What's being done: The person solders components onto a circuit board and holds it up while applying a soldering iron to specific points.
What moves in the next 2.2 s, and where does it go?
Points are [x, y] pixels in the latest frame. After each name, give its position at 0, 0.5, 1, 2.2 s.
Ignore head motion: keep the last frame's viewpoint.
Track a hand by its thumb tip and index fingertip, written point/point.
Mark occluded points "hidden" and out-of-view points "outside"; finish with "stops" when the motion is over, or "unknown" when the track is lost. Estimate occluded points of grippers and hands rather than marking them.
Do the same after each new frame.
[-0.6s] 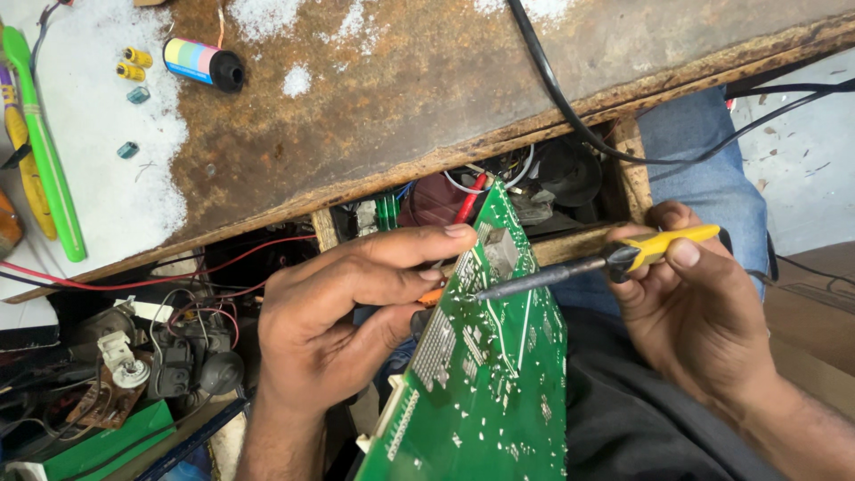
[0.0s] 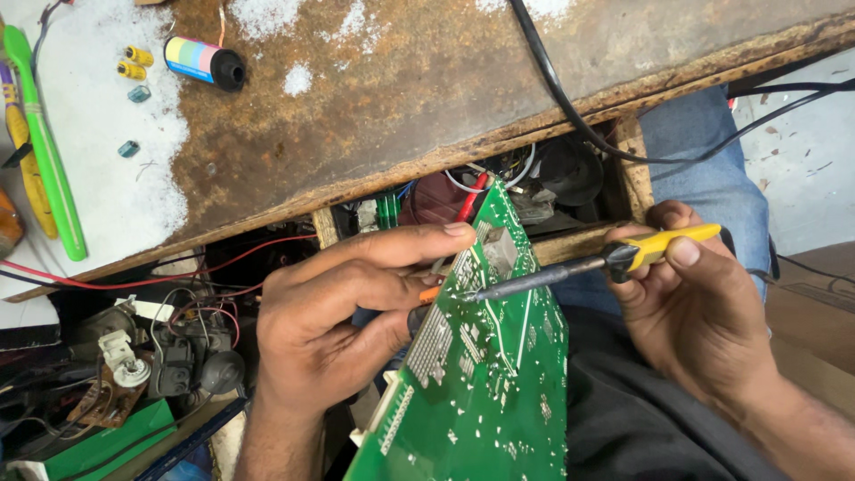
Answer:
green circuit board: [484, 361] [477, 360] [476, 363] [490, 404]
yellow-handled soldering iron: [624, 255] [621, 256] [617, 256] [772, 135]
left hand: [428, 301]/[403, 307] [409, 292]/[390, 310] [425, 285]/[400, 300] [433, 319]/[447, 285]
right hand: [686, 243]/[675, 228] [680, 243]/[672, 228] [679, 245]/[671, 233] [727, 266]/[773, 187]

